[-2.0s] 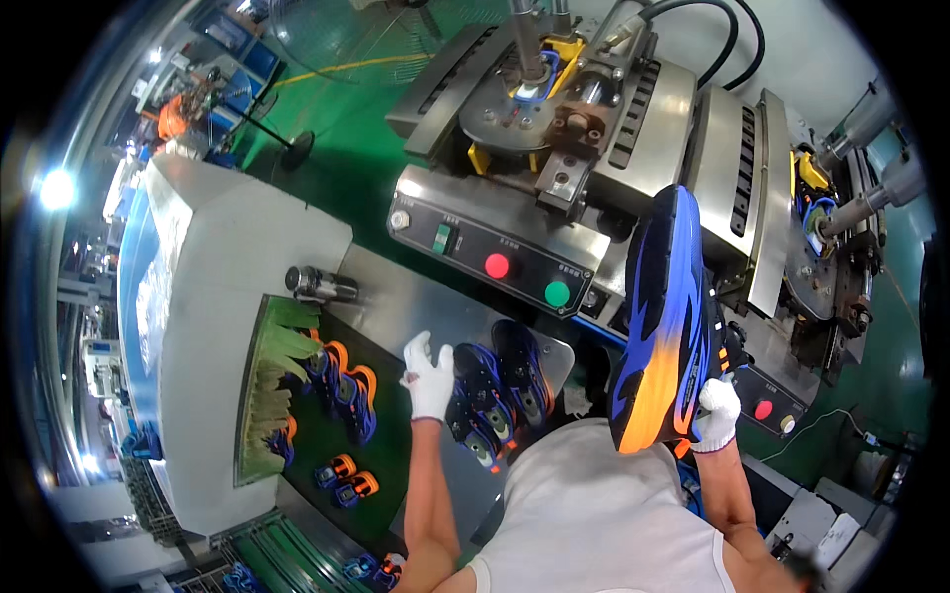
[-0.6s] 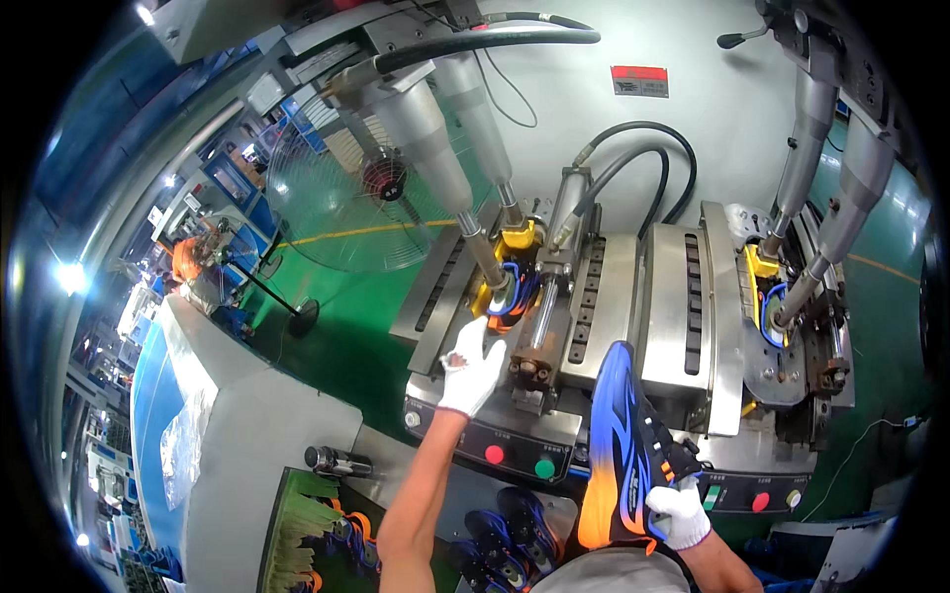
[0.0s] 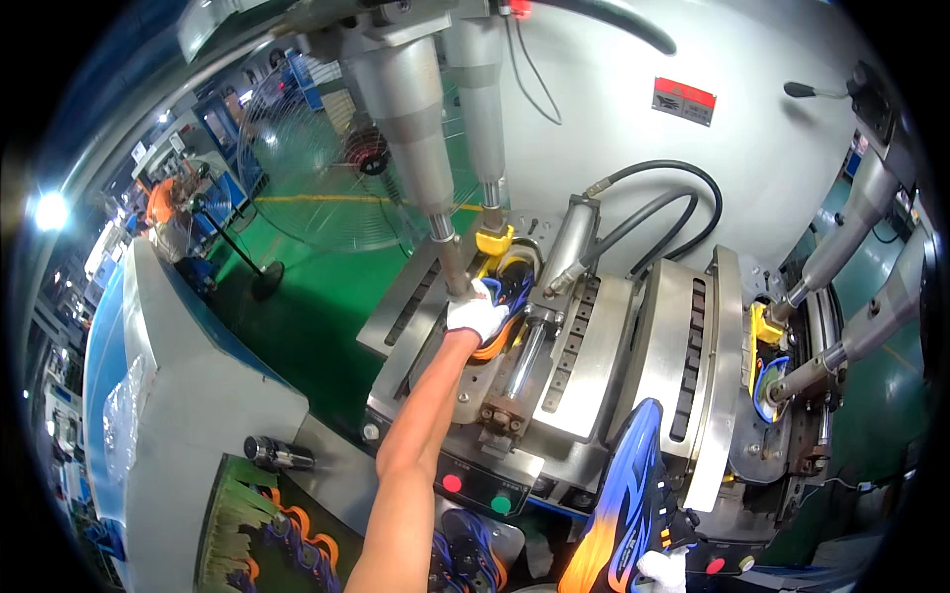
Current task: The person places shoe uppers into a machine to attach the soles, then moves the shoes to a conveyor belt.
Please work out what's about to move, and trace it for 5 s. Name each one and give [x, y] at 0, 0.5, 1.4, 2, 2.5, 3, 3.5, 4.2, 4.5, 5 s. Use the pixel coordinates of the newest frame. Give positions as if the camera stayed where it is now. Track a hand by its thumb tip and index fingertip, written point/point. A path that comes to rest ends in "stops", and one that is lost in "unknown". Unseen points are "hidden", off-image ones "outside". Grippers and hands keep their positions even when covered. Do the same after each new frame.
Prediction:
black, blue and orange sneaker: [626, 511] [473, 354] [488, 304] stops
black, blue and orange sneaker: [502, 304] [344, 412] outside [409, 592] stops
black, blue and orange sneaker: [770, 387] [770, 387] [770, 387] [770, 387] [770, 387] [770, 387] [770, 387] [770, 387] [770, 387] [743, 393]
black, blue and orange sneaker: outside outside outside outside outside outside [743, 586] [732, 588] [746, 585] [744, 586]
left hand: [508, 309]/[480, 285] [372, 442]/[331, 411] outside outside outside [555, 584]/[556, 552] [726, 465]/[721, 428] [680, 509]/[679, 471] [699, 492]/[697, 452] [745, 402]/[726, 378]
right hand: [635, 558]/[646, 523] [496, 353]/[497, 339] [461, 469]/[457, 414] [518, 559]/[515, 522] outside outside outside outside outside outside

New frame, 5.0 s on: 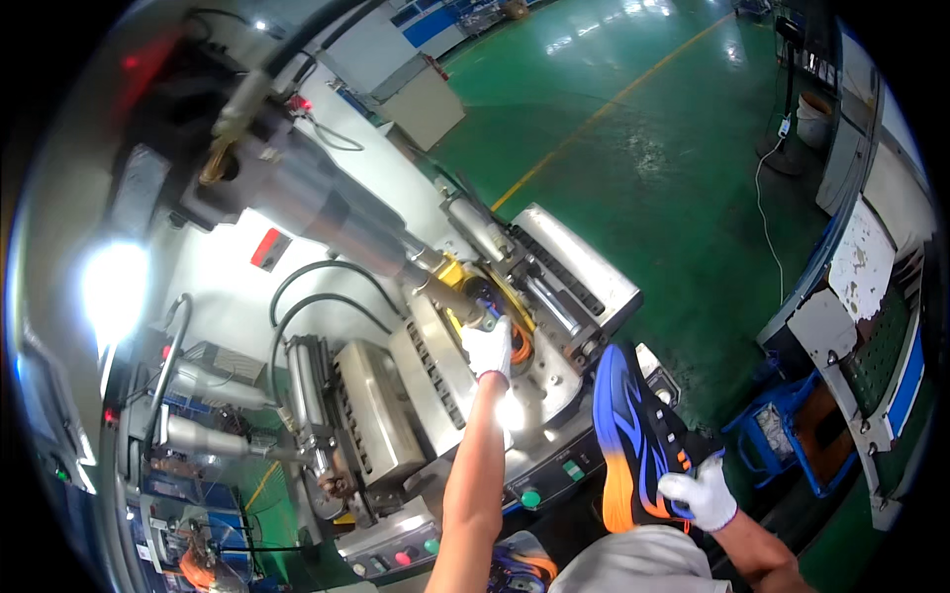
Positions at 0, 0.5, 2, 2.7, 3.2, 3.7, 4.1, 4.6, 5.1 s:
black, blue and orange sneaker: outside outside outside outside [904, 449] hidden hidden hidden hidden
black, blue and orange sneaker: [497, 314] [487, 331] outside outside [864, 396] [892, 302] stops
black, blue and orange sneaker: [646, 440] [630, 424] [477, 307] stops
left hand: [508, 315]/[484, 318] [483, 342]/[474, 338] outside outside [848, 449]/[847, 392] [873, 407]/[873, 366] outside outside outside
right hand: [663, 488]/[661, 449] [660, 458]/[666, 450] outside outside unknown

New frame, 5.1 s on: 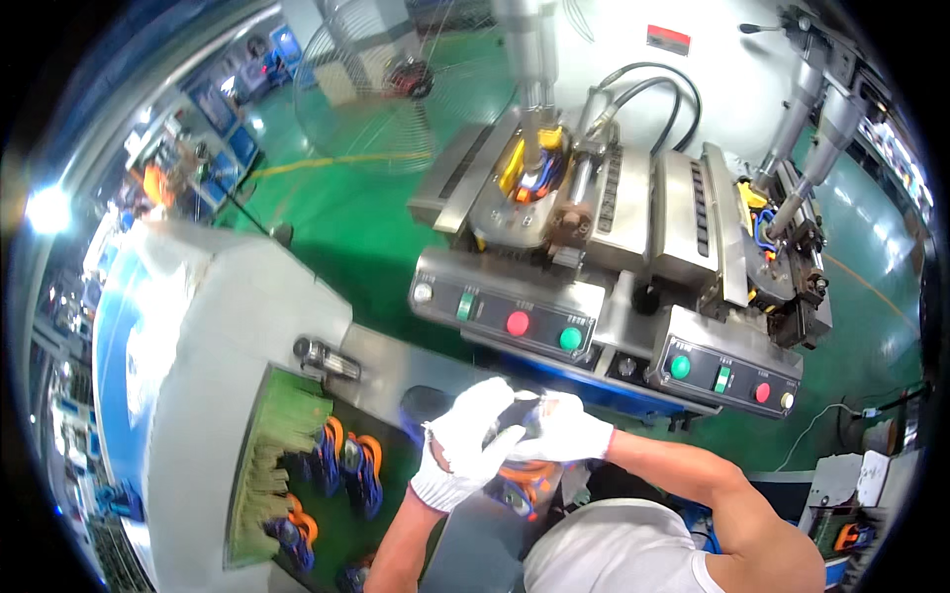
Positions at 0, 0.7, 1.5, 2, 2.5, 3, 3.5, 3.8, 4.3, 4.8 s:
black, blue and orange sneaker: [536, 175] [531, 190] [432, 427] [465, 510] [467, 523] [435, 509] [736, 525] [835, 549] [849, 534] [849, 534]
black, blue and orange sneaker: [482, 445] [676, 352] [541, 204] [535, 201] [537, 173] stops
black, blue and orange sneaker: [494, 470] [494, 470] [494, 470] [494, 470] [494, 470] [492, 484] [757, 553] outside outside outside
left hand: [512, 429]/[506, 401] [539, 200]/[514, 183] [441, 458]/[405, 452] [501, 517]/[470, 533] [491, 536]/[486, 536] [449, 537]/[443, 538] [700, 541]/[700, 516] [817, 555]/[833, 528] [772, 542]/[784, 517] [351, 468]/[335, 482]
right hand: [511, 458]/[507, 426] [700, 403]/[688, 364] [532, 198]/[535, 197] [520, 188]/[526, 188] [530, 446]/[511, 395] [507, 502]/[506, 482] [743, 573]/[748, 566] unknown

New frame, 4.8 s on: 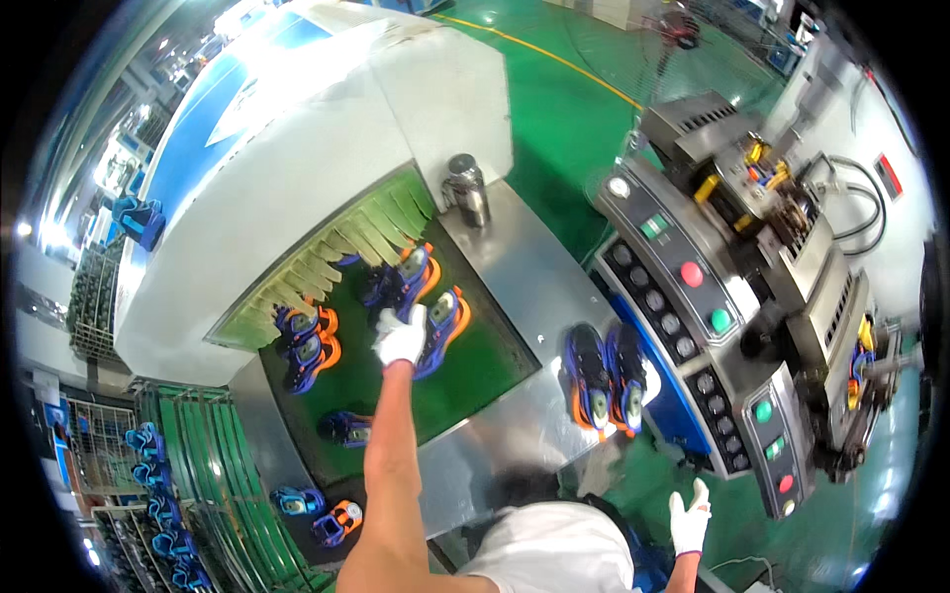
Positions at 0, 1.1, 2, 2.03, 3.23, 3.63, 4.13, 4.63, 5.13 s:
black, blue and orange sneaker: [858, 374] [858, 374] [743, 399] [723, 402] [560, 386] stops
black, blue and orange sneaker: [436, 332] [795, 492] [835, 365] [832, 362] [852, 372] stops
black, blue and orange sneaker: [347, 430] hidden hidden hidden [362, 437] [499, 357] [788, 386] [802, 382] [816, 373]
left hand: [420, 308]/[388, 313] [842, 384]/[844, 358] [692, 408]/[699, 384] [668, 420]/[671, 394] [344, 434]/[341, 430] [504, 388]/[501, 379] [717, 236]/[724, 201] [648, 290]/[646, 259] [620, 316]/[615, 290]
right hand: [675, 499]/[700, 482] [776, 517]/[784, 498] [830, 362]/[832, 368] [825, 359]/[827, 365] [675, 442]/[693, 407] [525, 419]/[538, 370] [772, 437]/[767, 407] [783, 446]/[785, 440] [799, 437]/[797, 412]

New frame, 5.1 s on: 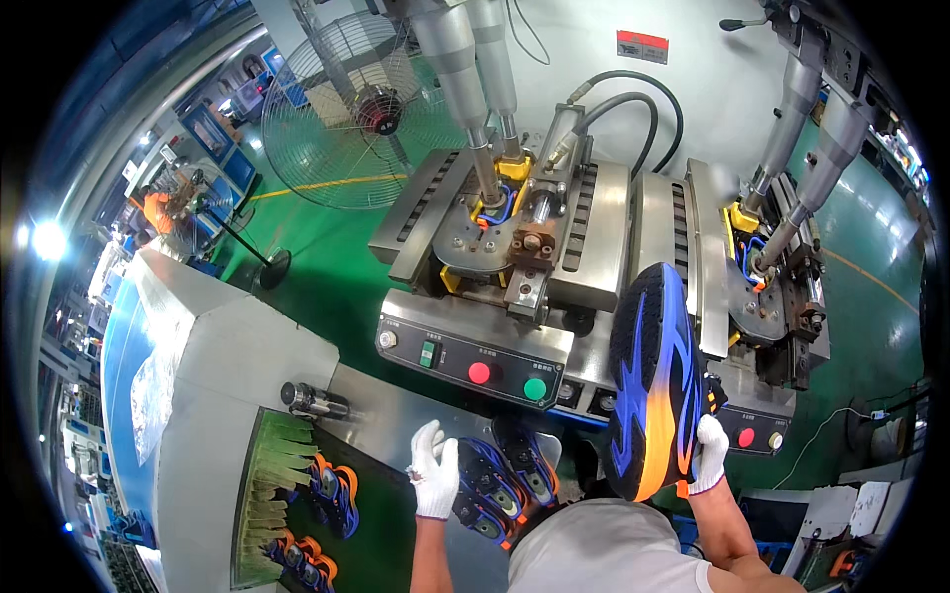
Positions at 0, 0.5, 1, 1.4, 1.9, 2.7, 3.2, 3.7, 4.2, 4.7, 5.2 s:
black, blue and orange sneaker: [478, 511] [478, 511] [478, 511] [478, 511] [478, 511] [478, 511] [478, 511] [471, 511] [713, 583] outside hidden
black, blue and orange sneaker: [494, 205] [494, 205] [494, 205] [505, 216] [478, 227] [443, 516] [452, 526] [404, 548] [681, 558] [836, 560] hidden
black, blue and orange sneaker: [656, 381] [656, 378] [648, 364] [656, 372] [615, 329] [539, 208] [494, 215] stops
left hand: [451, 444]/[435, 425] [467, 400]/[458, 375] [481, 270]/[486, 250] [512, 240]/[502, 207] [468, 251]/[442, 218] [484, 525]/[449, 532] [477, 541]/[459, 542] [431, 568]/[421, 560] [638, 587]/[639, 555] [824, 571]/[844, 541] [538, 526]/[529, 511]
right hand: [699, 429]/[679, 408] [693, 427]/[672, 405] [672, 420]/[662, 388] [672, 432]/[677, 389] [636, 369]/[631, 354] [523, 199]/[527, 201] [529, 422]/[507, 374] [488, 516]/[498, 497] outside unknown

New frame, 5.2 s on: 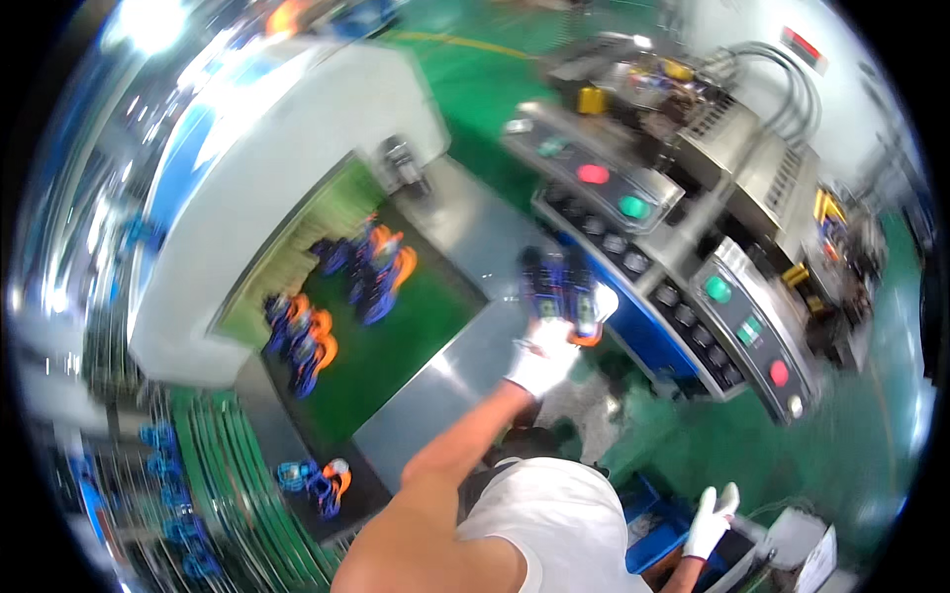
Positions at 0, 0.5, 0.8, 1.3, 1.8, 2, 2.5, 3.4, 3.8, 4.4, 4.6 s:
black, blue and orange sneaker: [831, 249] [831, 249] [831, 249] [831, 249] [796, 246] [801, 247] [727, 268] [484, 351] [436, 327] [698, 503] [751, 578]
black, blue and orange sneaker: [313, 362] [324, 366] [331, 342] [698, 321] [761, 436] [792, 404] [818, 256] [818, 239] stops
black, blue and orange sneaker: [543, 289] [543, 289] [543, 289] [543, 289] [543, 289] [543, 289] [543, 289] [543, 289] [539, 295] [705, 564] outside
left hand: [576, 363]/[573, 344] [306, 365]/[299, 370] [328, 340]/[324, 341] [727, 283]/[742, 248] [797, 266]/[790, 230] [805, 254]/[799, 244] [674, 293]/[669, 254] [493, 375]/[480, 376] [446, 354]/[445, 365] [657, 495]/[667, 467] [728, 575]/[749, 551]
right hand: [713, 500]/[733, 492] [655, 431]/[673, 410] [537, 366]/[549, 336] [688, 354]/[699, 340] [739, 472]/[748, 464] [772, 443]/[785, 436] [814, 255]/[818, 261] [646, 319]/[662, 263] [554, 309]/[580, 293] [684, 571]/[688, 589] outside

